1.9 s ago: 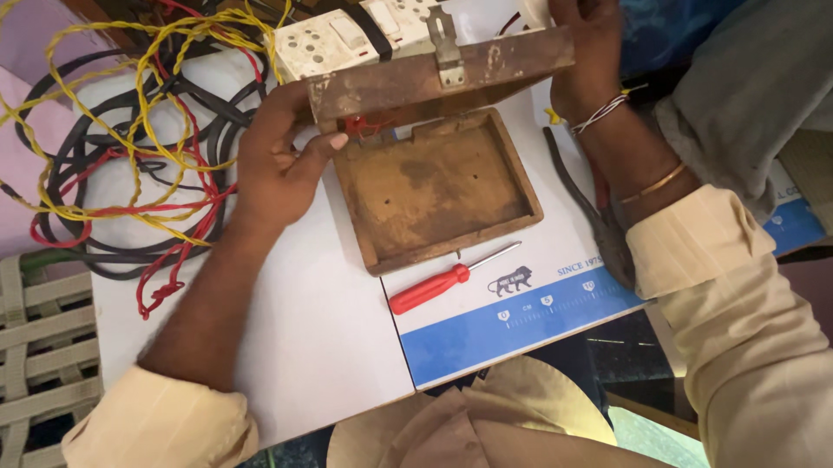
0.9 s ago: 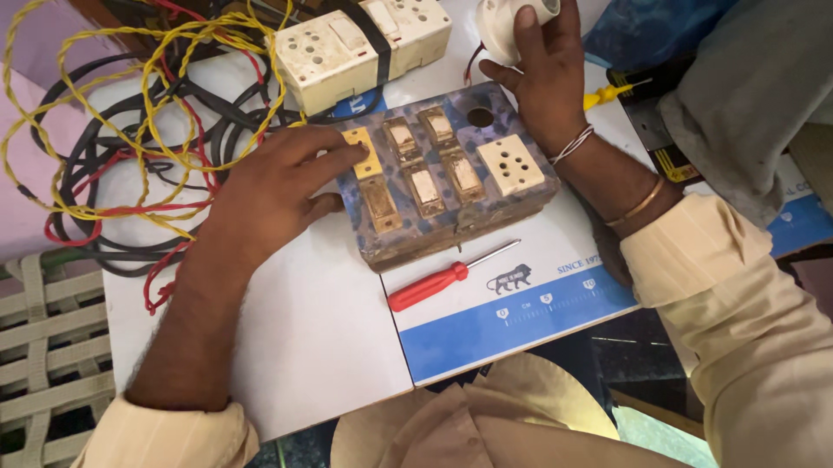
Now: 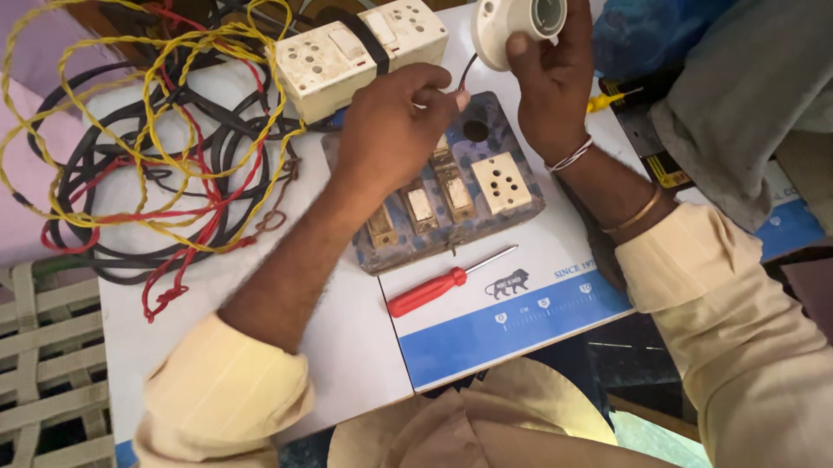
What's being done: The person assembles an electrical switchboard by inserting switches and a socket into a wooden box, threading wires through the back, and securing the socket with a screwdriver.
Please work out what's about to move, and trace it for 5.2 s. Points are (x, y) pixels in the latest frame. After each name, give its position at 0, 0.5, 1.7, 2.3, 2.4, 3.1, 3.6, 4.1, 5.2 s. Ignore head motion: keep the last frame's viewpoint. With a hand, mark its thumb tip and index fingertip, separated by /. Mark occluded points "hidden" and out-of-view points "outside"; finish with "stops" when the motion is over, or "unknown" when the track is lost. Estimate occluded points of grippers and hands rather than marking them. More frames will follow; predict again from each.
white bulb holder with red and black leads: (515, 26) (504, 34) (528, 24) (528, 31) (513, 39) (534, 28) (524, 31) (528, 34) (526, 26)
left hand: (460, 99)/(445, 81) (443, 109)/(457, 85) (473, 94)/(467, 91) (419, 72)/(416, 71) (406, 61)/(401, 58) (444, 86)/(451, 78) (438, 76)/(429, 80) (424, 72)/(417, 78) (465, 88)/(453, 52)
right hand: (513, 42)/outside (524, 20)/(511, 2) (552, 21)/outside (540, 33)/(545, 1) (535, 38)/(535, 11) (564, 25)/outside (546, 30)/outside (541, 43)/outside (537, 28)/outside

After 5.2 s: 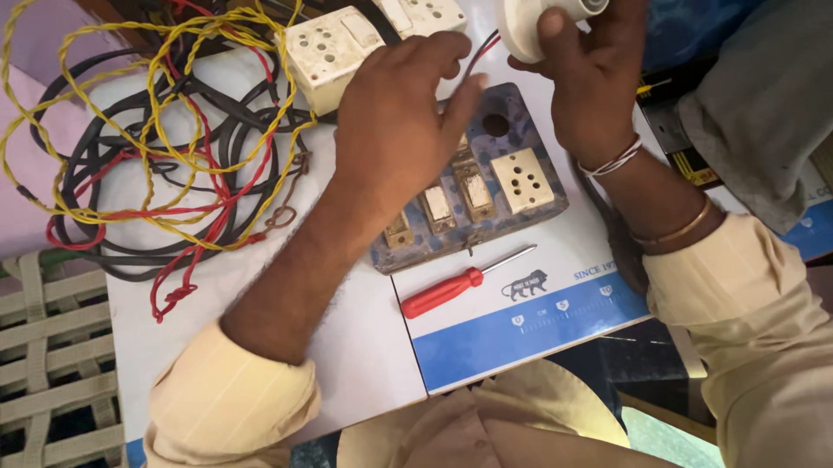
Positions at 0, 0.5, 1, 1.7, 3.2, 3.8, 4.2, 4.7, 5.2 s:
white bulb holder with red and black leads: (543, 18) (536, 27) (521, 38) (524, 38) (537, 37) (517, 42) (485, 65) (494, 76) (486, 94)
left hand: (479, 83)/(467, 46) (449, 84)/(451, 64) (466, 119)/(466, 93) (461, 114)/(467, 90) (464, 144)/(480, 108) (462, 53)/(456, 34) (455, 41)/(459, 28) (469, 53)/(469, 53) (451, 26)/(453, 11)
right hand: (555, 21)/outside (579, 8)/(544, 0) (550, 16)/(505, 30) (557, 18)/(530, 21) (547, 39)/(554, 19) (557, 21)/(526, 8) (532, 41)/(495, 44) (527, 28)/(487, 78) (499, 56)/(446, 97)

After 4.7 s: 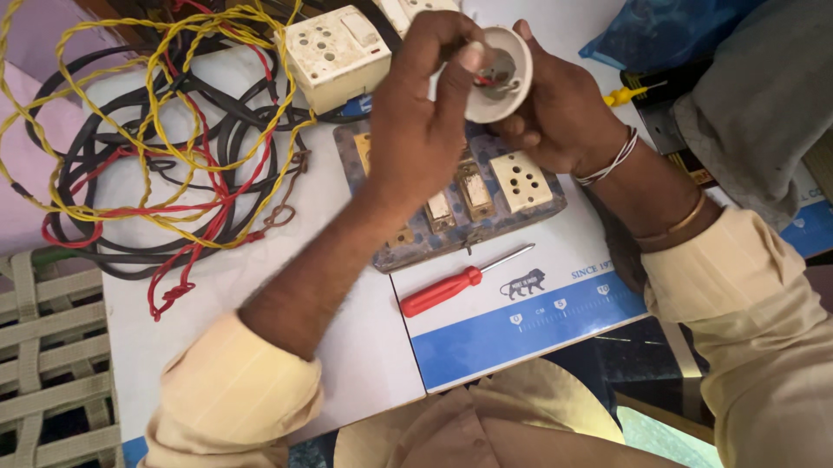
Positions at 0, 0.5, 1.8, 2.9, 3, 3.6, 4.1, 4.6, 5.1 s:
white bulb holder with red and black leads: (496, 75) (488, 93) (491, 80) (496, 131) (488, 128) hidden hidden hidden hidden
left hand: (473, 51)/(472, 51) (455, 24)/(458, 10) (488, 41)/(493, 36) (528, 54)/(524, 49) (524, 56)/(521, 52) (516, 81)/(507, 80) (512, 89)/(501, 87) (516, 93)/(507, 90) (497, 75)/(491, 74)
right hand: (528, 29)/(488, 77) (501, 55)/(448, 96) (482, 135)/(499, 14) (605, 11)/outside (579, 26)/(559, 22) (541, 70)/(561, 66) (561, 76)/(561, 47) (552, 83)/(560, 82) (571, 51)/(574, 42)

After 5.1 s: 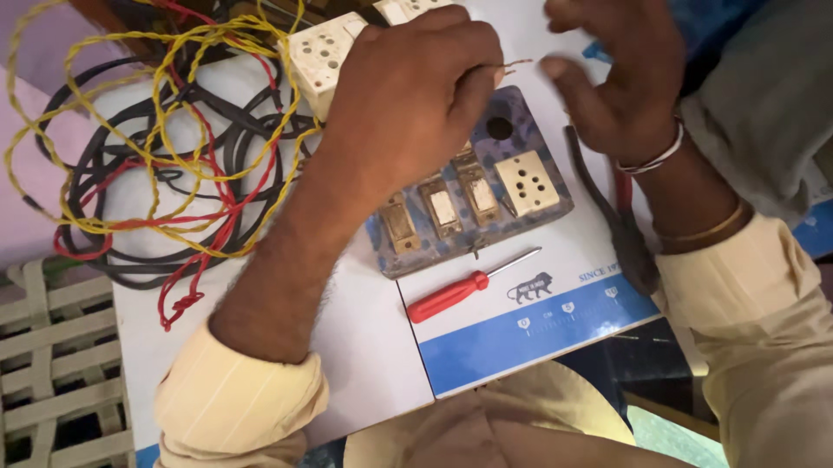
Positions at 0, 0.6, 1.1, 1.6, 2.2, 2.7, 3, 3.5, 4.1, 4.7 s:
white bulb holder with red and black leads: hidden hidden (480, 143) (490, 139) (479, 144) (479, 137) (466, 133) stops
left hand: (492, 75)/(486, 74) (495, 73)/(492, 70) (505, 71)/(508, 72) (517, 90)/(501, 81) (510, 88)/(512, 73) (505, 68)/(499, 67) (497, 60)/(497, 63) (510, 69)/(503, 63) (502, 57)/(498, 61) (509, 60)/(511, 60)
right hand: (566, 49)/(569, 40) (590, 36)/(576, 37) (541, 59)/(542, 63) (568, 25)/(551, 57) (532, 78)/(553, 69) (562, 37)/(560, 69) (546, 65)/(564, 33) (540, 67)/(544, 80) (558, 48)/(569, 42) (542, 60)/(559, 49)

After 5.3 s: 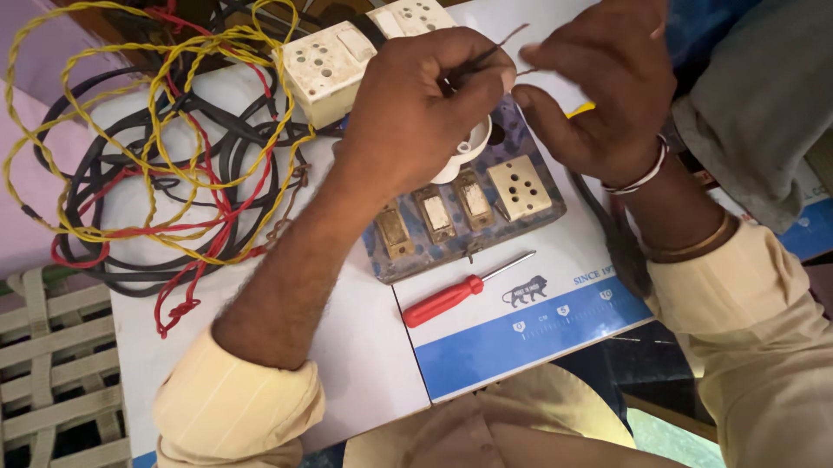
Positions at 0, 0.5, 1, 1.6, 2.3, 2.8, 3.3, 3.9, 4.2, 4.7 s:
white bulb holder with red and black leads: (467, 147) (471, 147) (476, 148) (483, 149) (490, 107) (520, 98) (521, 94) (505, 105) stops
left hand: (505, 78)/(500, 80) (508, 75)/(505, 78) (512, 92)/(509, 87) (520, 75)/(520, 75) (500, 45)/(512, 29) (506, 58)/(503, 29) (497, 60)/(492, 34) (505, 63)/(500, 30) (501, 57)/(497, 16) (508, 57)/(503, 38)
right hand: (527, 83)/(542, 59) (529, 73)/(542, 70) (519, 81)/(542, 51) (541, 79)/(546, 50) (503, 169)/outside (555, 117)/(512, 55) (562, 93)/(514, 59) (514, 89)/(510, 83) (513, 86)/(507, 79) (508, 95)/(504, 86)

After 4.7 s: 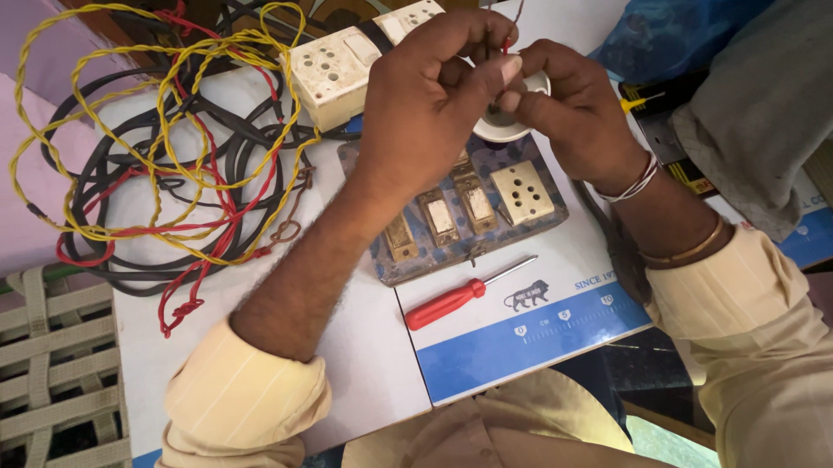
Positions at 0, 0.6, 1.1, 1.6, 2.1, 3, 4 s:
white bulb holder with red and black leads: (505, 110) (516, 55) (528, 48) (544, 44) (538, 50) (540, 49) (552, 38)
left hand: (511, 63)/(507, 44) (492, 41)/(480, 33) (485, 39)/(466, 26) (478, 73)/(471, 45) (481, 78)/(484, 51) (458, 83)/(468, 11) (440, 58)/(449, 16)
right hand: (511, 100)/(507, 91) (588, 48)/(512, 14) (566, 60)/(554, 11) (601, 14)/(559, 29) (595, 18)/(548, 27) (591, 21)/(551, 23) (610, 11)/(576, 8)

